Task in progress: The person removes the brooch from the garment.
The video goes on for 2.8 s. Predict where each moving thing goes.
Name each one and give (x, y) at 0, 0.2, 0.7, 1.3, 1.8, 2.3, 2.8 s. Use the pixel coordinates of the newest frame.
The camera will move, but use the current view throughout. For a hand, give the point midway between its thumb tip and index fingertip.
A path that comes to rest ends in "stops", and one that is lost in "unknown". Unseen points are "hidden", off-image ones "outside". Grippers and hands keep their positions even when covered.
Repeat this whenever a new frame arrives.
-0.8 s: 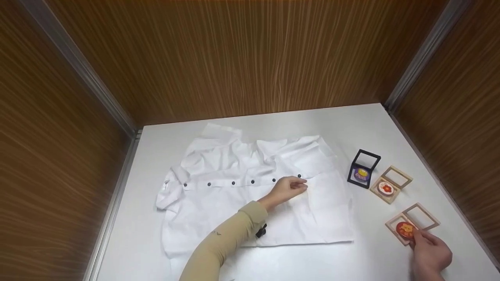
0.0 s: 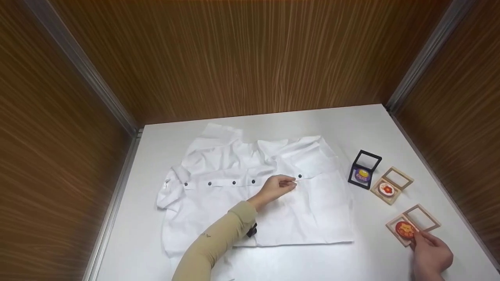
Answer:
left hand: (300, 181) (297, 180) (292, 179) (287, 179) (281, 178) (273, 177) (267, 175)
right hand: (420, 228) (420, 228) (418, 222) (398, 208) (387, 199) (371, 187) (357, 177)

